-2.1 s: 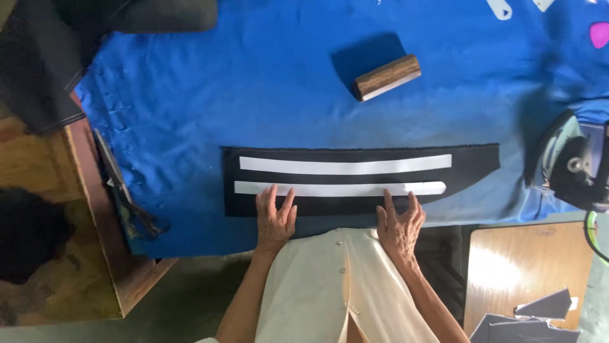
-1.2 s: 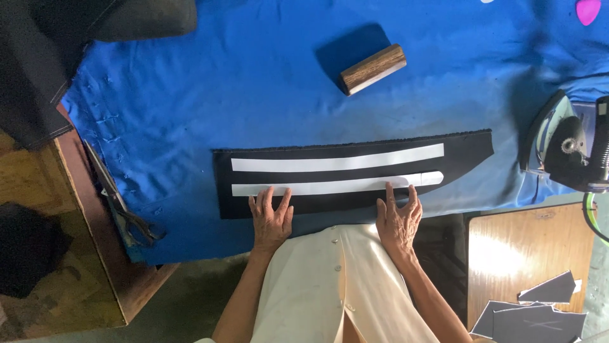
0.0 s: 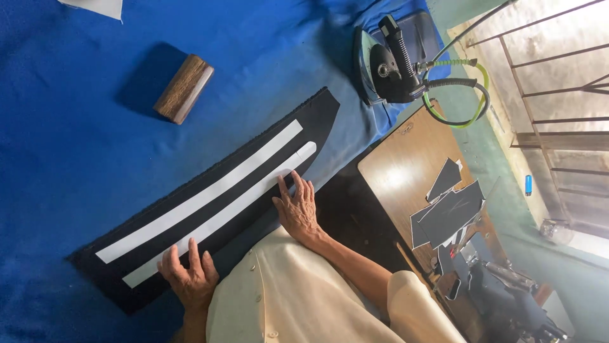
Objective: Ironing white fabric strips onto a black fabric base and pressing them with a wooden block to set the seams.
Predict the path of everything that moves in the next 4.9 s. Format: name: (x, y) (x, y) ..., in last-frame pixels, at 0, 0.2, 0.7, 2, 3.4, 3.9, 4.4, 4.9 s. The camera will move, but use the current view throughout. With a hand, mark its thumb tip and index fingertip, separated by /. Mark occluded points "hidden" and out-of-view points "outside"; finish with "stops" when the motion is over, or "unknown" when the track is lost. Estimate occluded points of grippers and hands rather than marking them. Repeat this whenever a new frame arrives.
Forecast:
steam iron with green hose: (386, 67) (386, 67) (386, 67) (386, 67) (308, 184) (295, 188) (310, 191) (313, 192)
left hand: (204, 254)/(190, 241) (214, 249)/(204, 235) (219, 247)/(207, 232) (257, 214)/(250, 200) (259, 212)/(255, 195) stops
right hand: (276, 199)/(279, 176) (276, 201)/(279, 177) (273, 204)/(271, 183) (394, 69)/(418, 50) (310, 195)/(321, 180) (293, 210)/(300, 197) (304, 204)/(312, 196) (304, 205)/(313, 197)

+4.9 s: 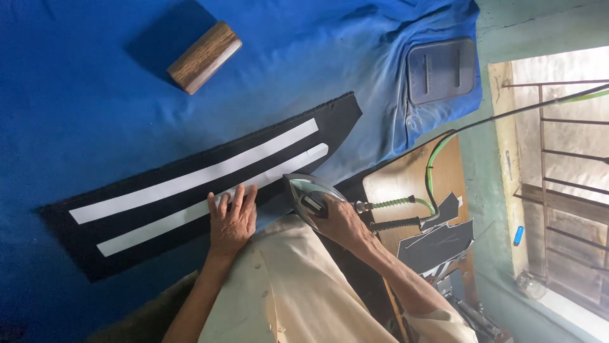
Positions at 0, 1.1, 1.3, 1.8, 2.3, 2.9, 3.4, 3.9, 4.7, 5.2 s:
steam iron with green hose: (314, 198) (271, 187) (271, 187) (267, 188) (269, 187) (265, 189) (267, 187) (267, 187) (263, 187) (252, 193)
left hand: (253, 204)/(256, 188) (215, 231)/(210, 214) (214, 230)/(209, 213) (208, 231)/(202, 213) (210, 230)/(203, 213) (207, 233)/(201, 215) (201, 235)/(195, 217) (201, 233)/(196, 216) (200, 233)/(196, 216) (176, 239)/(170, 222)
right hand: (303, 212)/(314, 205) (274, 223)/(283, 211) (274, 223)/(284, 208) (270, 225)/(280, 208) (270, 222)/(281, 208) (265, 225)/(277, 211) (267, 222)/(278, 209) (268, 217)/(279, 208) (267, 219)/(276, 209) (256, 230)/(260, 215)

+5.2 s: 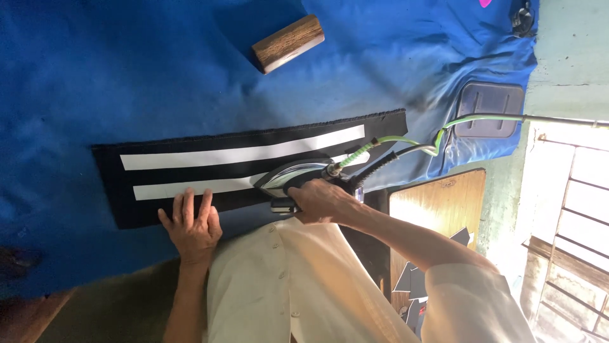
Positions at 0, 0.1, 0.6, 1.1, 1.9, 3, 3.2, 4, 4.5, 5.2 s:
steam iron with green hose: (296, 181) (288, 182) (283, 181) (276, 187) (272, 187) (245, 187) (253, 186) (294, 178) stops
left hand: (213, 207)/(212, 189) (211, 207)/(209, 189) (207, 206)/(206, 190) (205, 209)/(205, 193) (203, 209)/(203, 193) (181, 212)/(182, 196) (180, 212)/(180, 194) (108, 179)/(58, 177) stops
right hand: (294, 216)/(300, 204) (287, 218)/(291, 206) (281, 214)/(280, 205) (274, 222)/(282, 208) (273, 219)/(277, 210) (229, 220)/(238, 211) (240, 217)/(250, 211) (292, 206)/(298, 199) stops

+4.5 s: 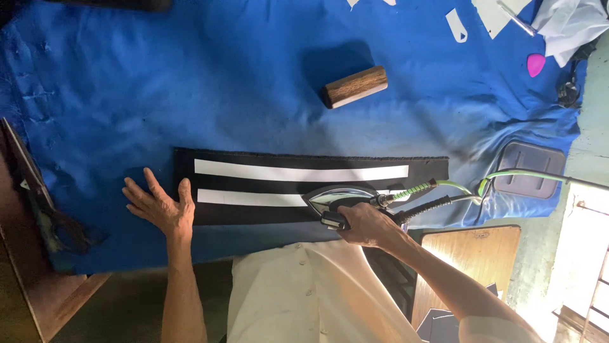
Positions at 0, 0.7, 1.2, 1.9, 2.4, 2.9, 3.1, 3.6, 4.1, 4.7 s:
steam iron with green hose: (344, 202) (344, 203) (344, 202) (293, 200) (292, 201) (283, 206) (281, 208) (280, 207) (285, 203) (289, 201)
left hand: (184, 180)/(146, 171) (185, 180)/(145, 172) (184, 180)/(143, 171) (217, 201)/(217, 189) (225, 215)/(227, 202) (222, 218)/(225, 205) (222, 219)/(224, 207) (221, 218)/(223, 205) (217, 220)/(217, 207) (204, 213)/(210, 203)
right hand: (339, 231)/(345, 226) (338, 229)/(343, 224) (336, 230)/(342, 224) (280, 231)/(282, 225) (280, 234)/(284, 225) (275, 237)/(281, 228) (271, 239)/(280, 230) (271, 235)/(280, 229) (278, 234)/(282, 226) (279, 232)/(280, 226)

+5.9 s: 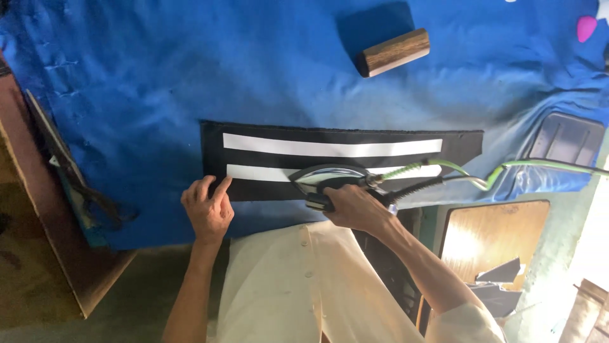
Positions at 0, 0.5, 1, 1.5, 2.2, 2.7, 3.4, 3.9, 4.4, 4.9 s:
steam iron with green hose: (330, 182) (290, 177) (307, 179) (363, 190) (276, 178) (286, 179) (309, 187) (249, 169) (259, 173) (268, 176)
left hand: (219, 190)/(229, 181) (225, 180)/(228, 175) (235, 170)/(222, 174) (233, 171)/(222, 178) (226, 170)/(217, 178) (222, 166)/(214, 175) (223, 165)/(214, 175) (193, 162)/(191, 166) (274, 95)/(270, 99) (395, 240)/(388, 241)
right hand: (325, 212)/(330, 207) (283, 212)/(285, 203) (301, 209)/(304, 204) (350, 214)/(356, 206) (266, 208)/(270, 205) (272, 210)/(277, 208) (295, 214)/(299, 210) (234, 201)/(238, 193) (218, 205)/(221, 175) (424, 196)/(428, 188)

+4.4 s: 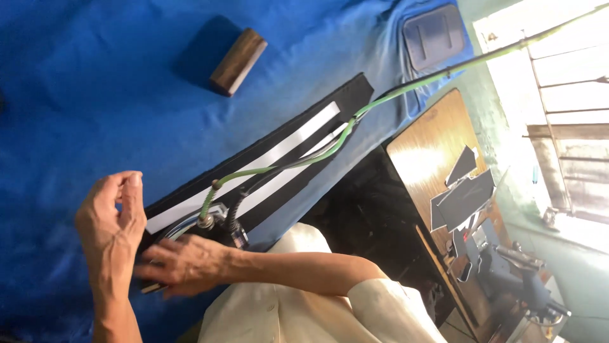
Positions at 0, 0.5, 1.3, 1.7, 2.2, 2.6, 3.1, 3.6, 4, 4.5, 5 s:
white fabric strip with rounded end: (263, 191) (263, 191) (263, 191) (276, 182) (263, 206) (267, 204) (264, 191) stops
left hand: (133, 179)/(136, 182) (328, 219)/(326, 222) (342, 138)/(334, 124) (320, 150)/(320, 150) (266, 232)/(269, 228) (277, 224)/(279, 218) (331, 167)/(324, 157) (335, 171)/(326, 157) (285, 253)/(272, 249) outside/(98, 334) (196, 112)/(186, 80)
right hand: (162, 296)/(145, 270) (346, 158)/(344, 151) (345, 131)/(354, 119) (340, 130)/(354, 109) (346, 126)/(355, 106) (333, 161)/(323, 145) (368, 142)/(369, 122) (364, 178)/(359, 176) (313, 253)/(302, 251) (164, 279)/(179, 252) (182, 278)/(186, 267)

